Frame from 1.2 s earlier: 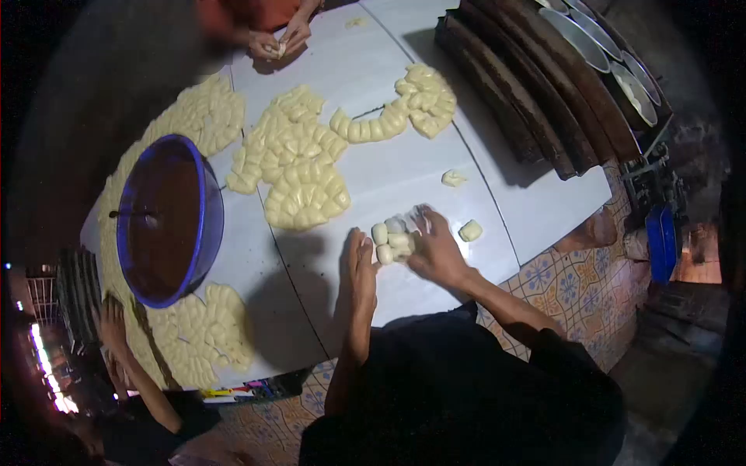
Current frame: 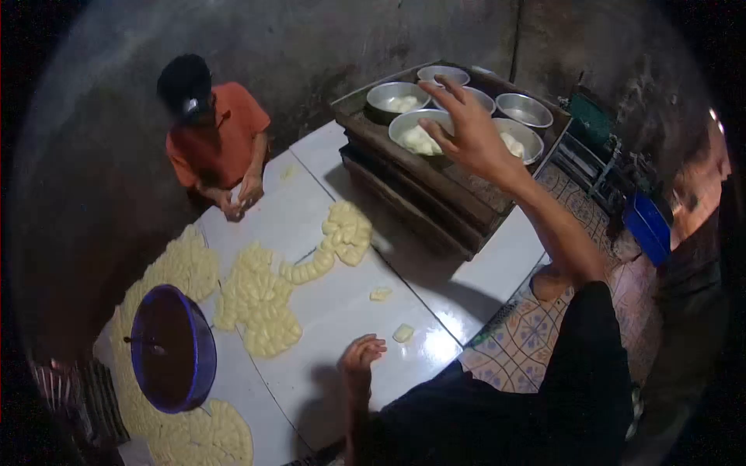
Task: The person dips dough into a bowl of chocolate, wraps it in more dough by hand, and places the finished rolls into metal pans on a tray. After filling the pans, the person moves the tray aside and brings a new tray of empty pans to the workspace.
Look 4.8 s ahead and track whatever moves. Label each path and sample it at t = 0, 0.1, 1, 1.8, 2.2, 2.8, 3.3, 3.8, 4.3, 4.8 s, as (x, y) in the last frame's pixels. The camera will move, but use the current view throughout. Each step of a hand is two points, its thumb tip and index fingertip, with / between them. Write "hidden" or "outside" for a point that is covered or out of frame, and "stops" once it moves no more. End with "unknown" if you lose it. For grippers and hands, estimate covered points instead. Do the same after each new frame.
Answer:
small dough piece: (403, 333) (403, 333) (331, 386) (296, 382) (279, 379) (324, 395) (323, 380) (307, 391) stops
small dough piece: (380, 294) (380, 294) (380, 294) (380, 294) (380, 294) (380, 294) (380, 294) (326, 357) (301, 386) (199, 362)
left hand: (369, 345)/(371, 336) (346, 354)/(349, 346) (327, 392)/(323, 386) (175, 346)/(191, 352) (271, 386)/(277, 378) (317, 388)/(317, 385) (318, 392)/(296, 379) (309, 384)/(303, 373) (276, 398)/(291, 382) (174, 342)/(193, 357)
right hand: (427, 120)/(425, 82) (420, 234)/(401, 208) (294, 387)/(290, 378) (283, 380)/(278, 357) (288, 386)/(281, 376) (322, 388)/(319, 388) (338, 381)/(320, 367) (319, 373)/(312, 360) (278, 408)/(270, 386) (278, 379)/(275, 352)

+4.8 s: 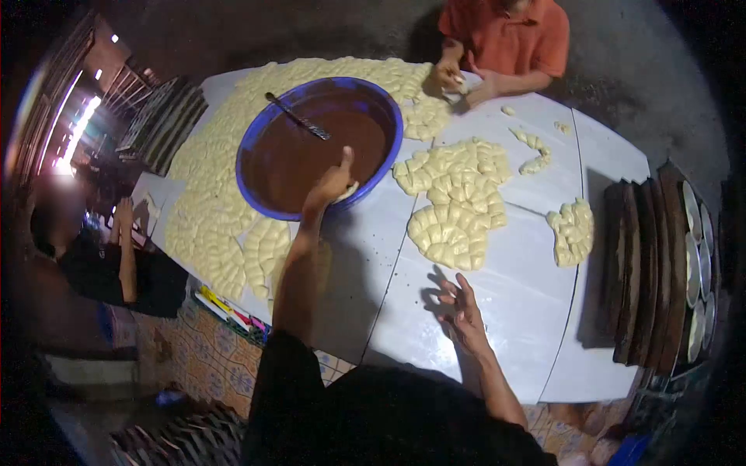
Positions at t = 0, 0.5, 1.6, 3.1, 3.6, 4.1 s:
small dough piece: (347, 191) (432, 303) (461, 321) (455, 344) hidden hidden
round cluster of dough pieces: (449, 235) (449, 235) (449, 235) (452, 237) (404, 320) (430, 320)
left hand: (345, 150)/(344, 180) (417, 303)/(424, 291) (405, 334)/(411, 314) (427, 223)/(424, 217) (370, 316)/(353, 301) (566, 256)/(541, 239)
right hand: (457, 313)/(460, 274) (439, 317)/(441, 305) (459, 332)/(454, 315) (461, 238)/(467, 233) (442, 325)/(452, 304) (591, 250)/(599, 242)

